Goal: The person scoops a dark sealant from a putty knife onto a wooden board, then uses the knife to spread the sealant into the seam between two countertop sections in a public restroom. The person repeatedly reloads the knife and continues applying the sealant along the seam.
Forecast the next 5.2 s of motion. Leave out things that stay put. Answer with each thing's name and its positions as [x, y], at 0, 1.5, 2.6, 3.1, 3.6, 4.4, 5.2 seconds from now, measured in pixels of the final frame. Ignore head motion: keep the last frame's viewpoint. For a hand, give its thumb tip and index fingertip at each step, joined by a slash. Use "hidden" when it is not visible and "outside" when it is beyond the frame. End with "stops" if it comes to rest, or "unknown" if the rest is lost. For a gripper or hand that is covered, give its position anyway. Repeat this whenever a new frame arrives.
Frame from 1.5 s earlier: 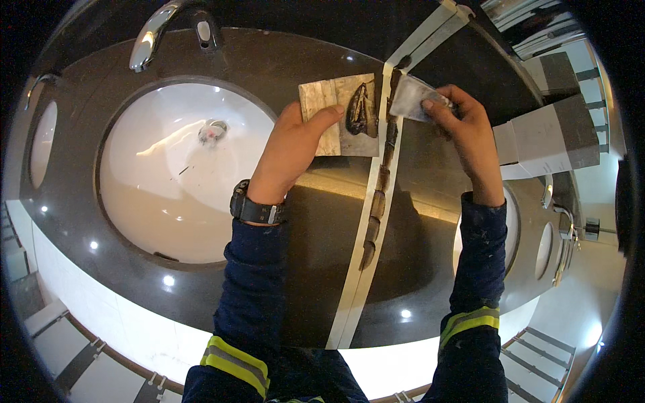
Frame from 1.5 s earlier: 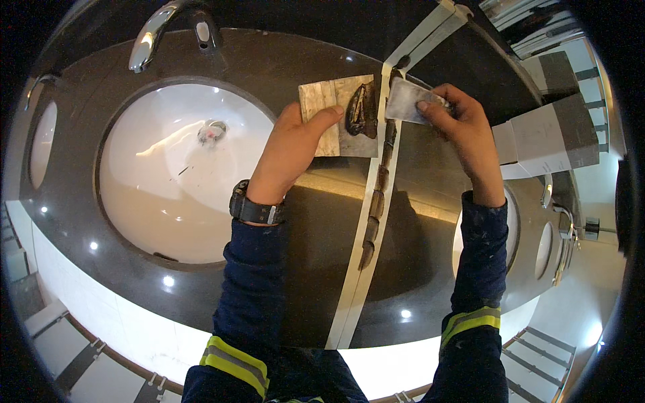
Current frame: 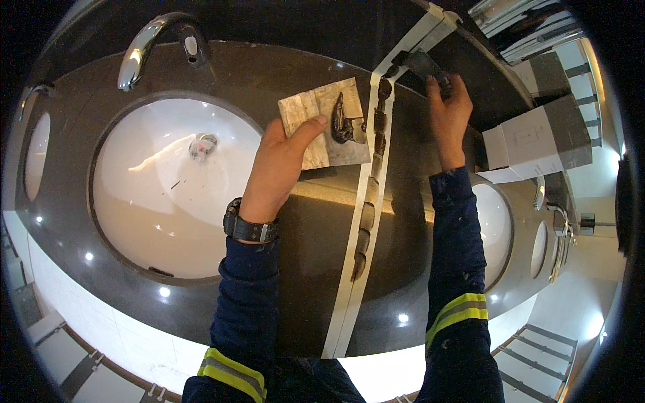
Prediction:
small metal putty knife blade: [428, 71] [442, 55] [459, 43] [460, 52] [383, 131] [406, 104] [395, 142]
left hand: [319, 120]/[316, 114] [317, 116]/[316, 110] [318, 115]/[322, 115] [315, 117]/[322, 113] [322, 124]/[330, 113] [312, 116]/[321, 119] [315, 112]/[326, 121]
right hand: [429, 76]/[440, 73] [445, 58]/[455, 55] [457, 47]/[465, 46] [465, 65]/[462, 66] [386, 120]/[377, 122] [413, 132]/[411, 94] [420, 165]/[399, 134]

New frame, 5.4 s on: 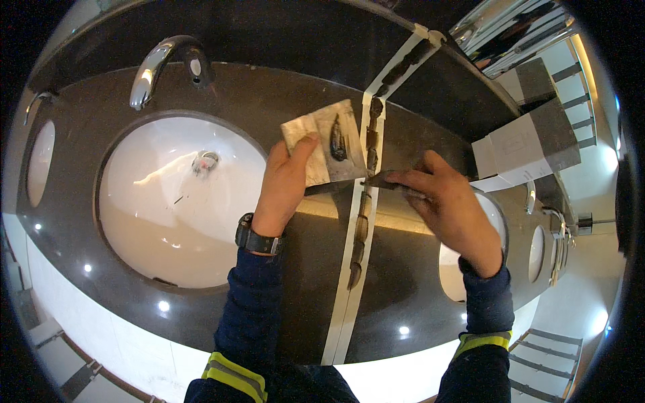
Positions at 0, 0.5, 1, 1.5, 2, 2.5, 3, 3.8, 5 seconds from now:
small metal putty knife blade: [396, 184] [450, 57] [450, 59] [448, 56] [446, 58] [435, 69] [442, 64] [445, 50] [422, 74]
right hand: [420, 189]/[402, 165] [451, 82]/[454, 60] [449, 76]/[454, 61] [448, 69]/[450, 55] [450, 80]/[453, 57] [440, 99]/[443, 64] [446, 92]/[450, 61] [446, 60]/[453, 60] [421, 92]/[435, 71]

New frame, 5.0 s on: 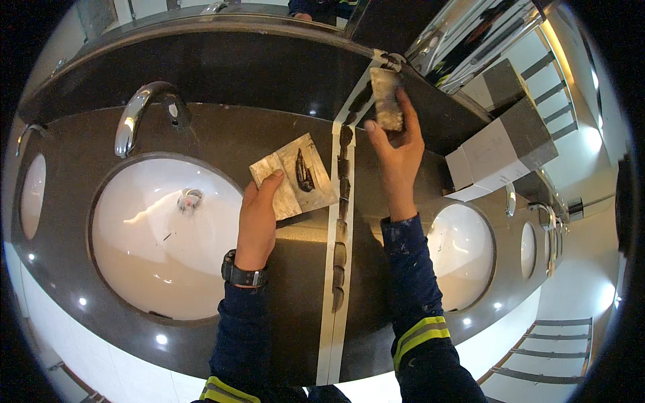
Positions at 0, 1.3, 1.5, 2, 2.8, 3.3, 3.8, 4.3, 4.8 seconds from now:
small metal putty knife blade: [387, 99] [396, 89] [397, 85] [392, 84] [387, 90] [390, 126] [359, 154] [350, 137] [347, 134]
left hand: [278, 177]/[283, 171] [275, 176]/[277, 171] [273, 173]/[279, 171] [278, 187]/[275, 168] [275, 176]/[280, 169] [277, 179]/[277, 168] [275, 180]/[276, 169] [273, 181]/[271, 160] [273, 185]/[268, 166]
right hand: [387, 117]/[400, 93] [390, 104]/[389, 92] [394, 98]/[394, 83] [385, 98]/[387, 84] [380, 104]/[382, 89] [393, 139]/[392, 134] [367, 147]/[357, 147] [359, 136]/[347, 137] [355, 131]/[348, 131]

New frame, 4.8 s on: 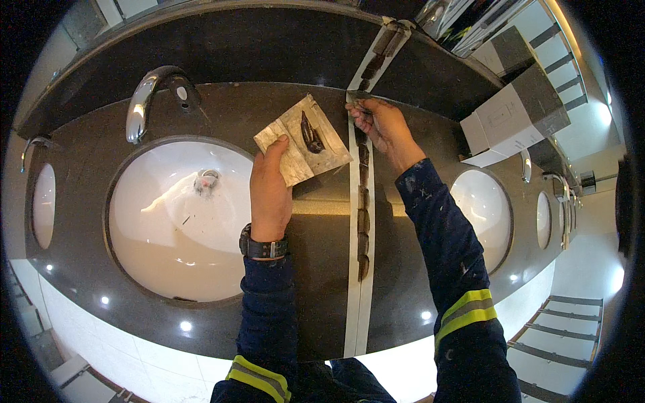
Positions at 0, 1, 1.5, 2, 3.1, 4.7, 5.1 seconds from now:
wide wood-handled scraper board with dark sealant: [303, 140] [305, 142] [308, 142] [313, 142] [329, 152] [316, 149] [319, 147]
small metal putty knife blade: [358, 103] [381, 76] [398, 64] [352, 143] [390, 146] [369, 93] [377, 84]
left hand: [288, 158]/[281, 140] [285, 152]/[285, 141] [288, 149]/[290, 139] [297, 148]/[303, 137] [321, 149]/[328, 156] [305, 142]/[316, 146] [307, 139]/[318, 143]
right hand: [365, 99]/[358, 100] [395, 74]/[385, 72] [413, 64]/[399, 61] [365, 172]/[358, 143] [411, 153]/[401, 153] [380, 83]/[372, 80] [392, 78]/[382, 73]

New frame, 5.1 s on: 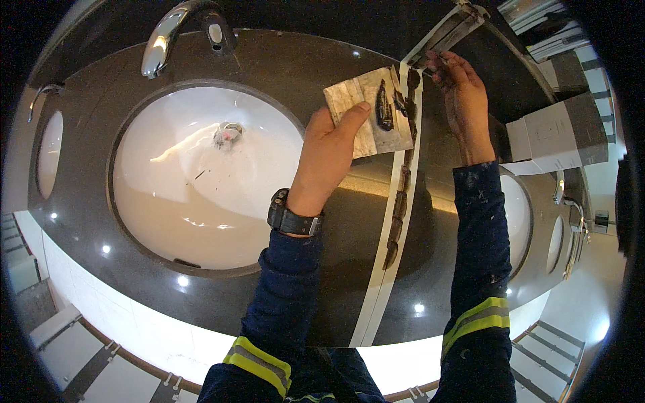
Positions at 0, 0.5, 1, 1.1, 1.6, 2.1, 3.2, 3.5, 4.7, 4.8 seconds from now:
wide wood-handled scraper board with dark sealant: [370, 113] [359, 108] [357, 108] [357, 106] [358, 107] [360, 109] stops
small metal putty knife blade: [433, 61] [442, 80] [424, 71] [420, 65] [417, 64] [415, 62] [420, 59] [418, 64] [423, 74] [422, 73]
left hand: [359, 101]/[367, 108] [351, 99]/[356, 97] [346, 97]/[352, 95] [346, 97]/[352, 96] [351, 101]/[349, 98] [356, 101]/[356, 99] [360, 100]/[361, 97] [360, 100]/[362, 97] [352, 99]/[355, 99] [354, 102]/[358, 99]
right hand: [451, 59]/[440, 52] [461, 98]/[457, 85] [436, 78]/[431, 65] [436, 76]/[431, 64] [432, 75]/[425, 63] [428, 70]/[421, 60] [430, 64]/[426, 54] [433, 69]/[428, 57] [430, 81]/[427, 69] [430, 79]/[427, 67]

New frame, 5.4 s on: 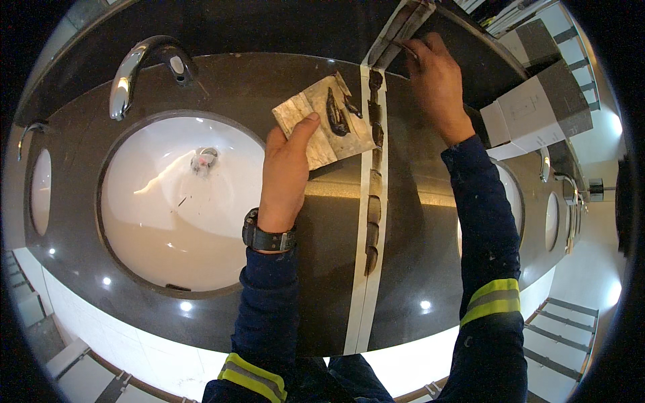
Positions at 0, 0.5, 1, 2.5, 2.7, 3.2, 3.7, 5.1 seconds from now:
wide wood-handled scraper board with dark sealant: [326, 122] [327, 117] [319, 107] [315, 107] [315, 108] [311, 105] [310, 104] [323, 104]
small metal putty knife blade: [402, 46] [381, 103] [410, 85] [385, 78] [385, 80] [390, 95] [390, 106] [388, 164]
left hand: [306, 123]/[312, 113] [309, 127]/[316, 110] [295, 117]/[303, 101] [283, 108]/[297, 90] [283, 109]/[297, 91] [281, 108]/[293, 91] [281, 106]/[294, 89] [300, 109]/[309, 94]
right hand: [410, 58]/[406, 45] [396, 130]/[393, 105] [417, 95]/[408, 80] [397, 81]/[389, 74] [398, 84]/[389, 78] [399, 97]/[390, 88] [403, 112]/[391, 103] [413, 175]/[399, 164]

